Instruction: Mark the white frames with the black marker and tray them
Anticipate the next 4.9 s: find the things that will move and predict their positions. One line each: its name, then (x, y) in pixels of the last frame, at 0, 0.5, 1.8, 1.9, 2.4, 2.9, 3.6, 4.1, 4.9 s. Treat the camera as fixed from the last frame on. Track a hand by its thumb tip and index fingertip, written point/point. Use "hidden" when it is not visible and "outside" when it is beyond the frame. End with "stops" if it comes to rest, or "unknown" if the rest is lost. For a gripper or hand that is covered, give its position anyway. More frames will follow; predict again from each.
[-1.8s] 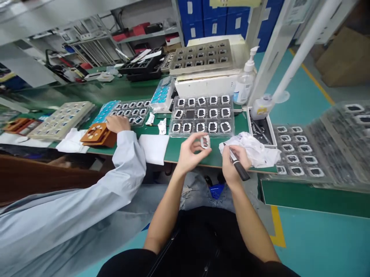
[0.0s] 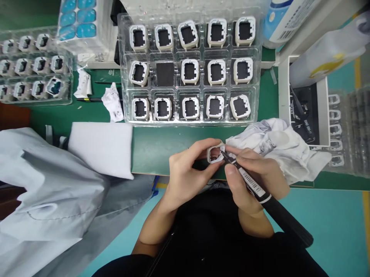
black marker: (266, 198) (261, 197) (257, 201) (256, 201) (263, 194) (266, 195) (267, 195) (273, 196) (271, 197)
right hand: (225, 163)/(230, 162) (223, 160)/(227, 161) (222, 158)/(223, 160) (222, 158)/(222, 159) (222, 156)/(226, 160) (223, 158)/(227, 160) (226, 159)/(230, 160) (228, 161)/(234, 165) (232, 159)/(233, 164)

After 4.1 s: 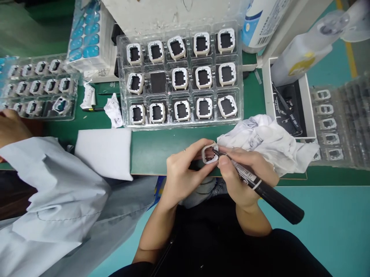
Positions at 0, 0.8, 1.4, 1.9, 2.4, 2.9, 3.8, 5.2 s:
black marker: (258, 185) (256, 186) (257, 184) (261, 183) (256, 186) (255, 185) (257, 191) (250, 186)
left hand: (218, 158)/(214, 143) (215, 157)/(215, 144) (213, 157)/(215, 146) (219, 159)/(214, 144) (218, 160)/(214, 143) (216, 157)/(214, 145) (222, 164)/(212, 139) (214, 156)/(212, 136)

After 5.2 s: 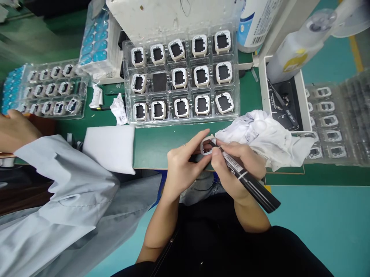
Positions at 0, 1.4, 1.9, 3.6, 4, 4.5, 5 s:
black marker: (245, 176) hidden (261, 188) hidden (235, 180) stops
white plastic frame: (208, 145) (151, 80) hidden (152, 83) stops
white plastic frame: (179, 78) (179, 78) (181, 77) (189, 147) (196, 149) (199, 149) (200, 149)
left hand: (212, 151)/(210, 131) (170, 93)/(155, 74) (182, 87)/(177, 78) (205, 160)/(190, 135) (205, 157)/(199, 138) (206, 156)/(203, 140) (203, 155)/(205, 140)

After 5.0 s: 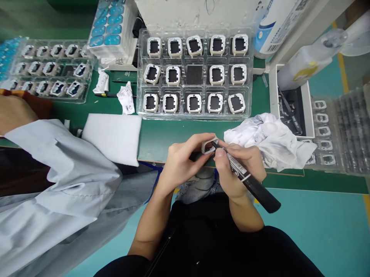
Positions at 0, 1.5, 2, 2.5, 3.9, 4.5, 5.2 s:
left hand: (212, 152)/(216, 137) (214, 149)/(214, 139) (214, 150)/(215, 139) (221, 154)/(215, 136) (215, 150)/(218, 138) (219, 154)/(216, 137) (220, 154)/(214, 137)

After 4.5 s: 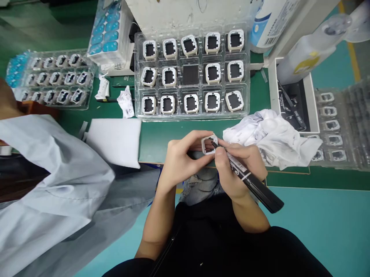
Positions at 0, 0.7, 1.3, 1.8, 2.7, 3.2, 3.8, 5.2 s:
black marker: (247, 176) (250, 177) (245, 175) (244, 175) (246, 178) (246, 186) (263, 194) (261, 189)
white plastic frame: (209, 144) (210, 144) (210, 145) (210, 145) (210, 145) (208, 145) (196, 119) hidden
left hand: (219, 153)/(214, 136) (220, 153)/(213, 136) (216, 151)/(214, 137) (216, 151)/(214, 137) (219, 157)/(213, 134) (215, 155)/(214, 129) (207, 132)/(200, 100) (217, 80)/(217, 74)
right hand: (215, 148)/(224, 155) (216, 148)/(225, 154) (213, 148)/(219, 152) (213, 149)/(218, 151) (215, 151)/(222, 154) (215, 158)/(224, 164) (239, 166)/(250, 163) (236, 163)/(241, 157)

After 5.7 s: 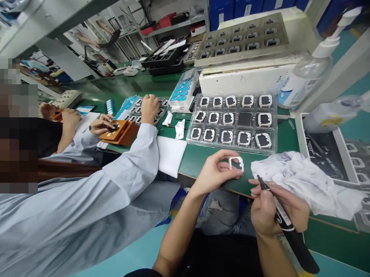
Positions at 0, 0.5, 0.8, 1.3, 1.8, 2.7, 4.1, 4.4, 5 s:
black marker: (284, 218) (281, 215) (280, 213) (271, 208) (271, 209) (266, 208) (266, 209) (269, 209) (271, 207)
white plastic frame: (236, 164) (237, 170) (239, 173) stops
left hand: (252, 178)/(239, 157) (252, 185)/(238, 162) (247, 184)/(241, 167) (240, 179)/(243, 168) (239, 178)/(242, 169) (240, 177)/(241, 169) (241, 179)/(241, 168) stops

